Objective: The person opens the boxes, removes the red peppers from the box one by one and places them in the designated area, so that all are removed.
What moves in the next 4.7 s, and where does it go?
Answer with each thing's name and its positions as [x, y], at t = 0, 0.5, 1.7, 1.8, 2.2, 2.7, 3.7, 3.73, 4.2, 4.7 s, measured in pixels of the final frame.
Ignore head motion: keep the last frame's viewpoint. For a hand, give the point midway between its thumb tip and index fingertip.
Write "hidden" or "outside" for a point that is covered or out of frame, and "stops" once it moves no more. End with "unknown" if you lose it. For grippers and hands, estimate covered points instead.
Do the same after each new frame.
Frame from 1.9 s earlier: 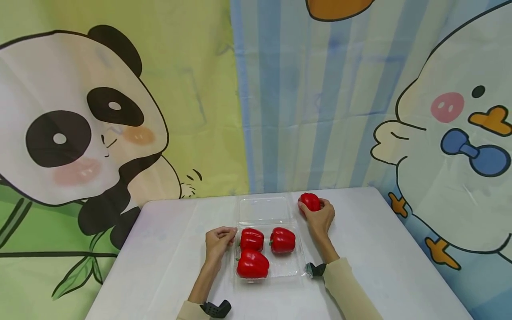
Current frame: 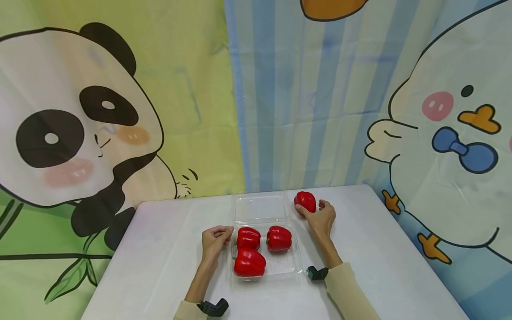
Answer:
right hand: [309, 204] [312, 204] [310, 205] [310, 206] [306, 207] [301, 210] [288, 220] [288, 220] [282, 226] [278, 233]

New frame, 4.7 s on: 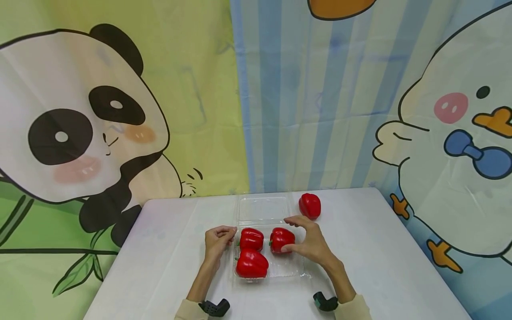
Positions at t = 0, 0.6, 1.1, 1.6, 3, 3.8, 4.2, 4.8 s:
red bell pepper: [282, 240] [282, 240] [282, 240] [282, 240] [282, 239] [283, 234] [284, 230] [288, 229]

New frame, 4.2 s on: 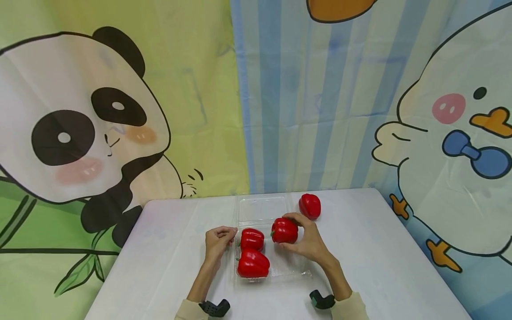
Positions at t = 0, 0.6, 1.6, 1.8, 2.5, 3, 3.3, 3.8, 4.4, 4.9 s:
red bell pepper: [285, 230] [288, 229] [290, 228] [290, 228] [291, 227] stops
right hand: [279, 232] [283, 229] [285, 228] [285, 228] [286, 226] [287, 226] stops

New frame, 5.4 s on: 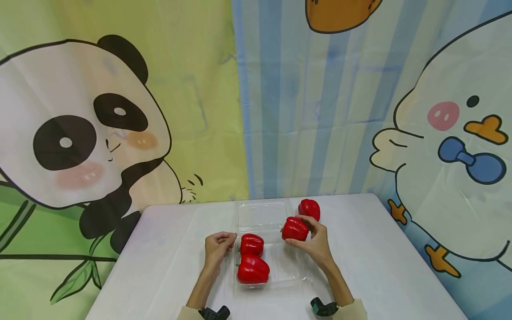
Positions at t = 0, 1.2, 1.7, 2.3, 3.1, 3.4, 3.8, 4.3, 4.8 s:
red bell pepper: [295, 229] [299, 228] [301, 227] [303, 224] [309, 223] [313, 224] [315, 223] [318, 224] [323, 224]
right hand: [291, 228] [295, 227] [296, 226] [299, 223] [305, 221] [309, 221] [311, 222] [314, 222] [319, 222]

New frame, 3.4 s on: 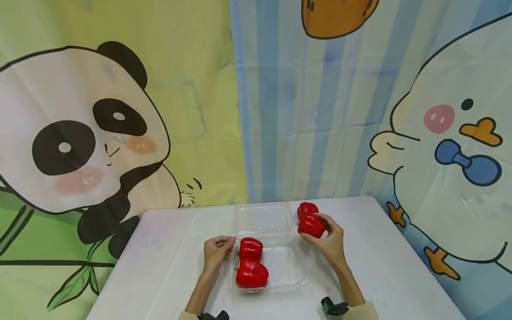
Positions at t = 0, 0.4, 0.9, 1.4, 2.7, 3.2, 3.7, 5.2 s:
red bell pepper: [312, 227] [314, 226] [317, 226] [322, 226] [333, 225] [336, 223] [337, 221] [336, 216]
right hand: [308, 224] [310, 225] [313, 224] [318, 225] [330, 223] [335, 221] [337, 219] [337, 214]

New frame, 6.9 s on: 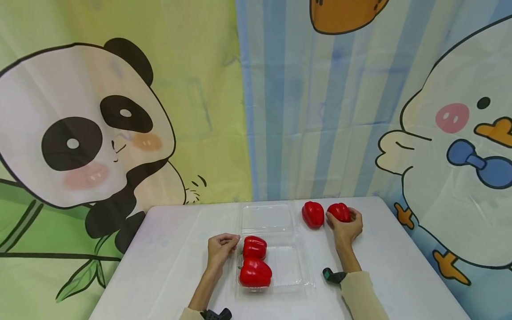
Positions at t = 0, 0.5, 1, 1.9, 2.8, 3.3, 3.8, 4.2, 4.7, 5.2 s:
right hand: [340, 211] [339, 211] [339, 211] [346, 209] [332, 205] [310, 211] [295, 222] [284, 232] [273, 244] [266, 254]

